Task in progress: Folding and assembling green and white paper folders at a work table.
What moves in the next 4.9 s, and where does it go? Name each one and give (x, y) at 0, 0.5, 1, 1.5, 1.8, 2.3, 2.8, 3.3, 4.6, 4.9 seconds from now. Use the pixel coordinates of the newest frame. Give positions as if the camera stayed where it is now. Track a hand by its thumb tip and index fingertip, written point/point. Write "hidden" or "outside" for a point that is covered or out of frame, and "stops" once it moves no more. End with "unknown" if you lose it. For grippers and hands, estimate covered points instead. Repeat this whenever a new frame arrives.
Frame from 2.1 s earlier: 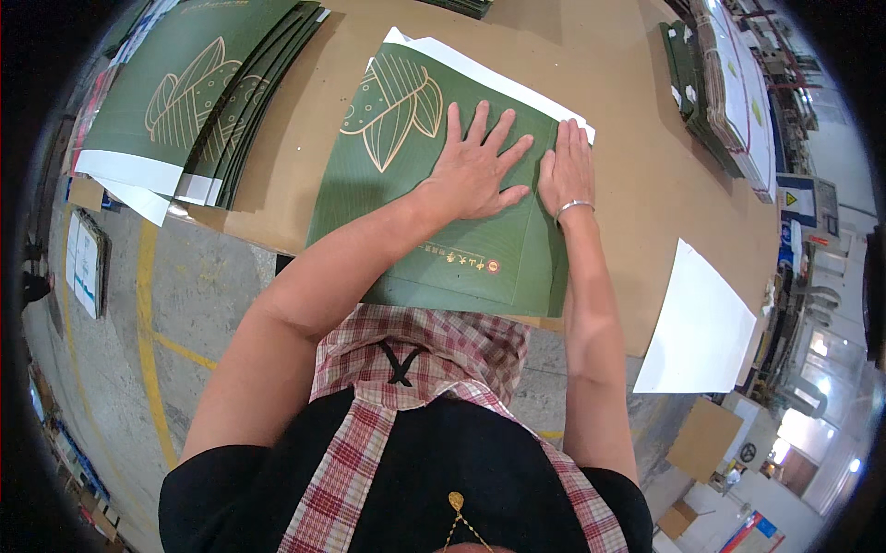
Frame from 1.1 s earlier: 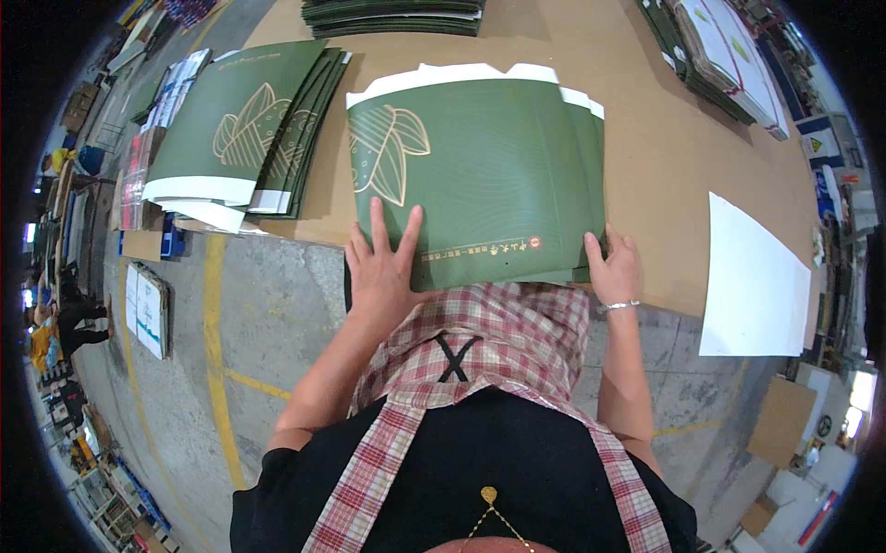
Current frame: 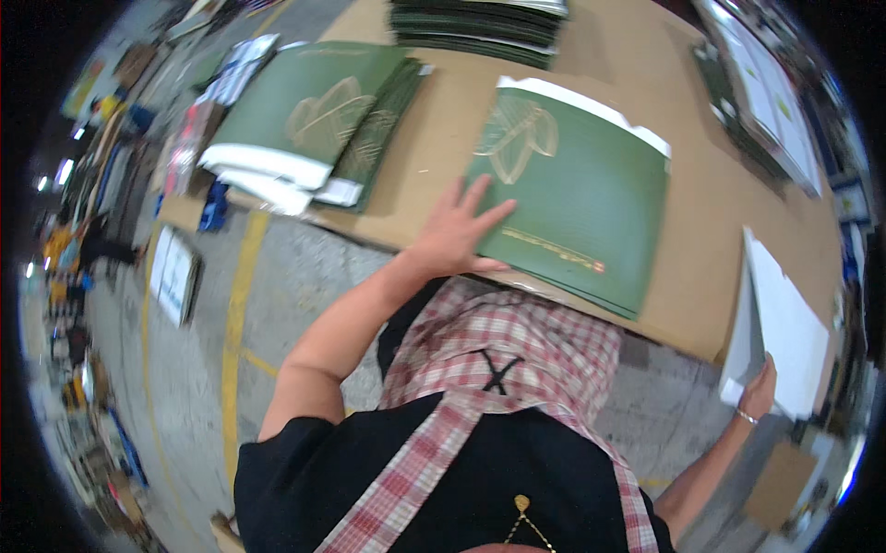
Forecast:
green and white paper folder: (570, 191) (555, 226) (537, 265) (537, 265) (537, 265) (537, 265) hidden hidden hidden hidden
green and white paper folder: (782, 325) (596, 226) (587, 218) (604, 224) (606, 211) (607, 204) (606, 149) (562, 170) (586, 202) (575, 197)
left hand: (501, 270)/(513, 205) (532, 250)/(526, 202) (518, 320)/(510, 297) (512, 258)/(505, 248) (509, 228)/(501, 211) (525, 204)/(514, 184) (546, 242)/(546, 187) (485, 249)/(522, 200) (560, 271)/(610, 248) (558, 260)/(613, 246)
right hand: (762, 367)/(766, 354) (568, 302)/(571, 246) (596, 306)/(587, 282) (609, 318)/(614, 304) (592, 281)/(589, 270) (605, 301)/(598, 276) (527, 267)/(526, 245) (553, 302)/(562, 262) (628, 310)/(660, 292) (622, 311)/(638, 276)

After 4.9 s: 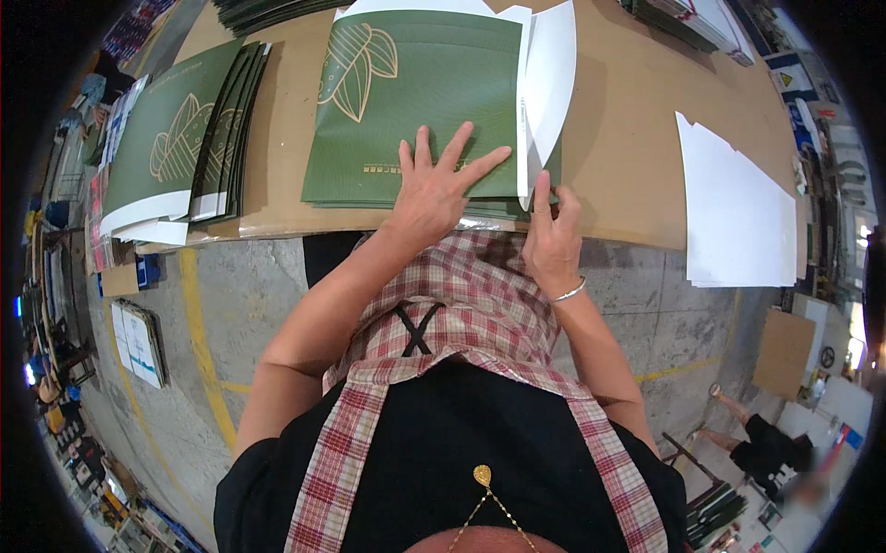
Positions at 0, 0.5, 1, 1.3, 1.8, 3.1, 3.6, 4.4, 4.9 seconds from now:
green and white paper folder: (436, 111) (431, 117) (429, 119) (426, 120) (421, 121) (423, 130) (428, 117) (429, 130) (430, 137)
left hand: (450, 184)/(504, 148) (451, 177)/(503, 154) (456, 180)/(502, 158) (457, 183)/(500, 161) (512, 192)/(485, 146) (512, 196)/(490, 142) (511, 157)/(493, 126) unknown
right hand: (542, 214)/(545, 172) (526, 208)/(525, 184) (526, 210)/(520, 185) (524, 212)/(514, 186) (526, 213)/(513, 186) (517, 104)/(528, 63) (515, 111)/(523, 72) unknown

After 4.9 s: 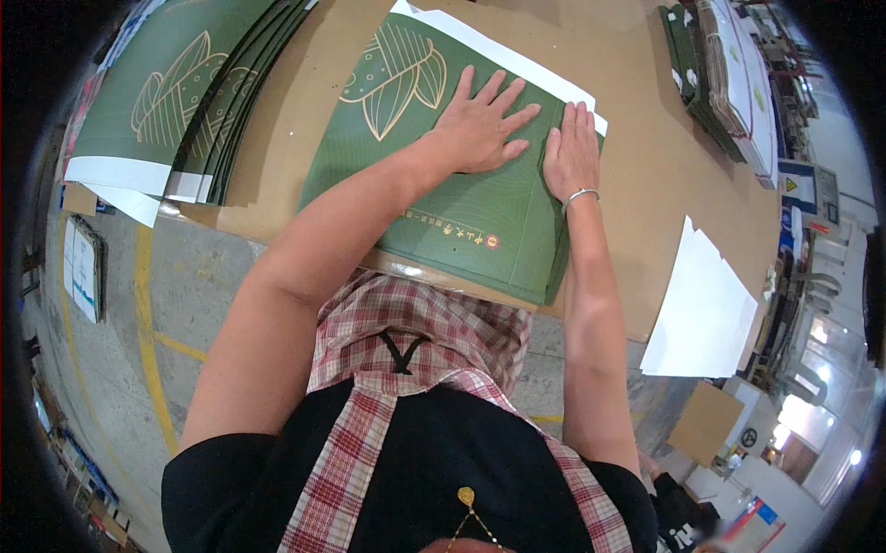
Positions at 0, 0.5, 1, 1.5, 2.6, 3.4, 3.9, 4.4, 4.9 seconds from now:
green and white paper folder: (450, 159) (454, 155) (475, 138) (499, 154) hidden (414, 244) (414, 244) hidden hidden
green and white paper folder: (698, 306) (698, 306) (698, 306) (702, 321) (485, 178) (502, 162) (490, 159) (496, 148) (489, 163)
left hand: (522, 143)/(535, 106) (526, 129)/(537, 95) (416, 126)/(393, 65) (391, 201)/(404, 121) (379, 272)/(391, 241) (399, 196)/(392, 177) (289, 163)/(291, 149) (370, 211)/(389, 157) (369, 212)/(415, 164)
right hand: (553, 128)/(573, 103) (492, 226)/(530, 183) (554, 233)/(568, 234) (629, 340)/(658, 335) (555, 306)/(548, 280) (497, 268)/(494, 250) (454, 279)/(457, 240) (327, 251)/(331, 218) (474, 278)/(489, 245)

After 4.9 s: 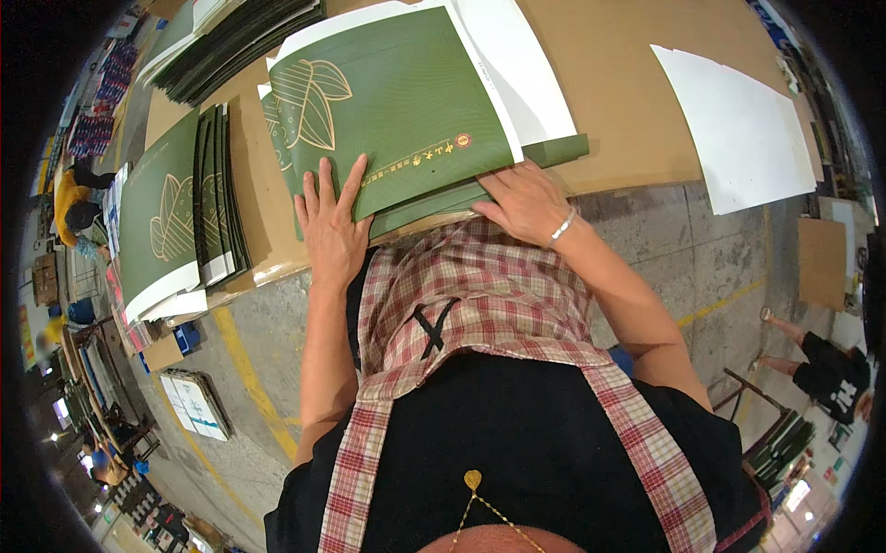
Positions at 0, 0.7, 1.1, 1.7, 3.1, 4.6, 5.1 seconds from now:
green and white paper folder: (415, 118) (415, 117) (405, 122) (367, 139) (356, 160) (360, 144) (360, 145)
left hand: (364, 217)/(363, 158) (410, 206)/(403, 146) (437, 201)/(449, 144) (421, 185)/(416, 131) (440, 188)/(462, 146) unknown
right hand: (483, 216)/(480, 181) (529, 173)/(527, 190) (529, 181)/(535, 189) (488, 176)/(493, 122) (499, 181)/(474, 144) (467, 103)/(461, 57) unknown

